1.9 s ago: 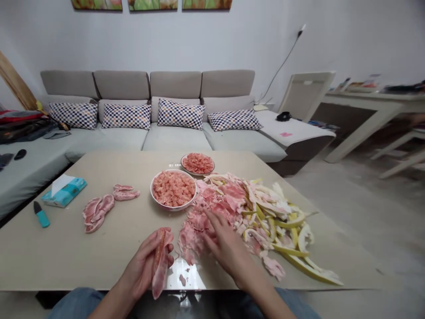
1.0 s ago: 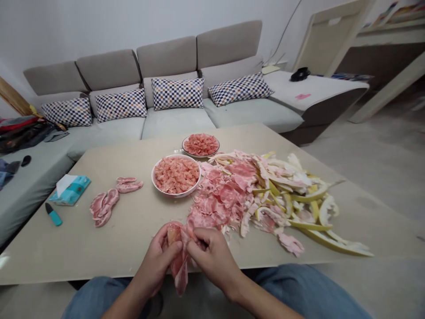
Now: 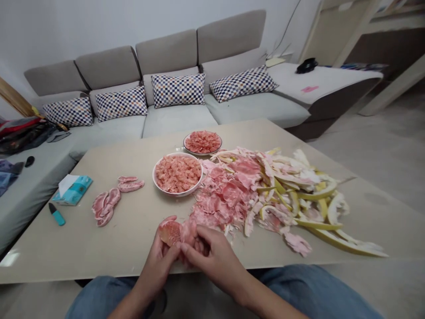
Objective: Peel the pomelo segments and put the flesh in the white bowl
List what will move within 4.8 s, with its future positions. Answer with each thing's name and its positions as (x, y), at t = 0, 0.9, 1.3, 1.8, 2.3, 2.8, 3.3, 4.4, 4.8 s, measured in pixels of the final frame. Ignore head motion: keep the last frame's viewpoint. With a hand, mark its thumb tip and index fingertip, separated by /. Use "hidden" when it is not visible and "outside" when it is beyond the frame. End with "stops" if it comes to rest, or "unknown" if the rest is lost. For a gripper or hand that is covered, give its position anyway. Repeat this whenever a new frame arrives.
pink pomelo segment: (177, 236) (150, 225) (161, 225) (168, 226) (166, 228) (174, 233) (173, 232) (170, 236) (171, 240)
left hand: (181, 239)/(173, 217) (154, 218)/(149, 205) (168, 226)/(157, 208) (177, 230)/(159, 208) (175, 230)/(156, 208) (181, 241)/(172, 214) (185, 246)/(179, 217) (180, 244)/(166, 211) (180, 242)/(171, 213)
right hand: (183, 242)/(194, 251) (200, 221)/(201, 222) (180, 243)/(180, 248) (181, 242)/(182, 245) (184, 243)/(185, 246) (184, 245)/(178, 246) (184, 246)/(179, 249) (181, 240)/(182, 240) (194, 235)/(196, 241)

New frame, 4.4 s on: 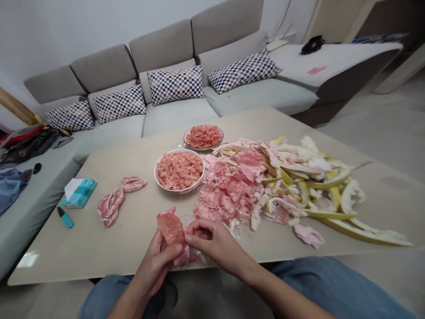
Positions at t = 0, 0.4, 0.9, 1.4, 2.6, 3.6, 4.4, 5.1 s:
pink pomelo segment: (173, 234) (175, 239) (178, 243) (178, 234) (181, 244) (185, 240) (186, 243) (189, 249)
left hand: (183, 242)/(169, 209) (183, 240)/(173, 211) (181, 243)/(176, 213) (187, 244)/(177, 212) (181, 242)/(177, 229) (193, 251)/(189, 236) (196, 253)/(192, 237) (198, 259)/(195, 243)
right hand: (184, 238)/(185, 238) (197, 232)/(199, 238) (198, 233)/(195, 222) (189, 240)/(187, 243) (193, 233)/(192, 235) (199, 235)/(197, 245) (199, 240)/(200, 251) (200, 240)/(195, 241)

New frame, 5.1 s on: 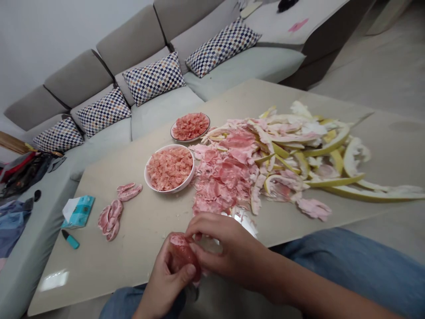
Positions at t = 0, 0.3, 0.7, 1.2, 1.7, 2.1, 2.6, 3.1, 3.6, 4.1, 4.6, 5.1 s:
pink pomelo segment: (184, 254) (184, 250) (185, 252) (187, 254) (183, 254) (180, 254) (173, 257) (186, 256) (185, 251) (181, 240) (183, 241) (179, 252)
left hand: (195, 264)/(193, 244) (200, 256)/(193, 235) (196, 255)/(189, 229) (202, 265)/(197, 239) (195, 263)/(184, 233) (189, 264)/(187, 241) (177, 273)/(172, 243) (195, 268)/(191, 240) (188, 256)/(189, 243) (172, 246)/(178, 229) (176, 245)/(180, 230) (191, 259)/(190, 243)
right hand: (194, 243)/(188, 245) (193, 238)/(193, 246) (195, 236)/(197, 247) (202, 234)/(199, 239) (188, 245)/(184, 241) (193, 238)/(191, 246) (200, 219)/(198, 225) (216, 204)/(213, 207) (213, 204)/(205, 202) (194, 237)/(190, 240) (194, 234)/(197, 243) (186, 253)/(182, 244)

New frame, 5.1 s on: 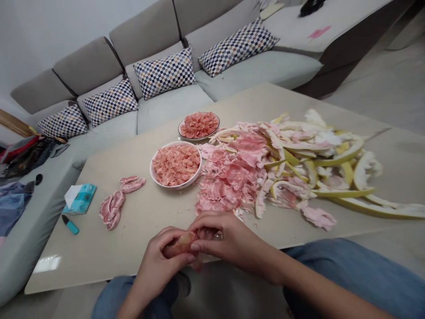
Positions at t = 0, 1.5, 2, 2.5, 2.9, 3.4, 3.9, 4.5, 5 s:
pink pomelo segment: (182, 246) (185, 259) (176, 211) (175, 200) (174, 206) (178, 217) stops
chunk of pomelo flesh: hidden hidden hidden (175, 192) (187, 174) (181, 167) (161, 164) (167, 151) (170, 149)
left hand: (194, 254)/(193, 238) (191, 257)/(193, 255) (173, 209)/(177, 212) (169, 201)/(172, 194) (169, 206)/(173, 207) (172, 195)/(172, 185) (164, 165)/(165, 159) (169, 154)/(169, 148) (167, 152)/(167, 148)
right hand: (190, 248)/(187, 239) (188, 252)/(188, 250) (174, 201)/(176, 201) (171, 189)/(174, 191) (186, 169)/(185, 166) (176, 167)/(174, 162) (160, 167)/(159, 161) (168, 151)/(169, 148) (172, 145)/(172, 146)

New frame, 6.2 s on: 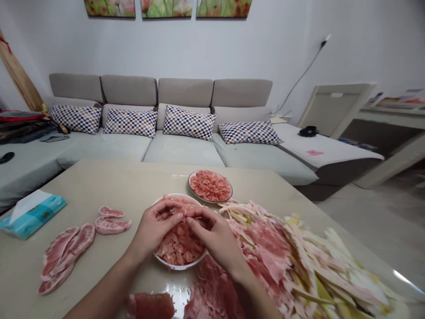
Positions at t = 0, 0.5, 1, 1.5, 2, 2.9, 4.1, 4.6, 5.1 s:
pink pomelo segment: (151, 307) (151, 307) (151, 307) (151, 307) (151, 307) (151, 307) hidden outside outside
left hand: (183, 214)/(182, 207) (174, 205)/(170, 198) (175, 205)/(173, 198) (184, 214)/(179, 211) (172, 205)/(176, 204) (162, 223)/(167, 220) unknown
right hand: (187, 218)/(185, 217) (190, 215)/(191, 215) (190, 216)/(187, 210) (186, 219)/(183, 212) (195, 213)/(189, 205) (199, 216)/(193, 212) outside outside outside

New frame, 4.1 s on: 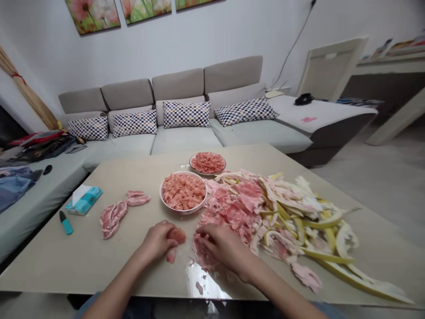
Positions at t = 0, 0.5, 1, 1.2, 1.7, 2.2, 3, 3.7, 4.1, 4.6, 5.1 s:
pink pomelo segment: hidden (186, 235) (185, 241) (182, 243) (184, 239) (177, 232) (174, 233) (174, 233) (174, 239) (174, 238) (173, 228)
chunk of pomelo flesh: hidden hidden hidden hidden hidden hidden hidden (185, 223) (190, 212) (191, 212) (186, 185)
right hand: (202, 236)/(193, 233) (190, 245)/(189, 220) (186, 247)/(185, 229) (186, 240)/(182, 236) (192, 218)/(188, 227) (190, 198)/(186, 190) (182, 223)/(177, 225) (182, 222)/(181, 223) (191, 210)/(187, 211) (193, 209)/(190, 214) (187, 185)/(185, 187)

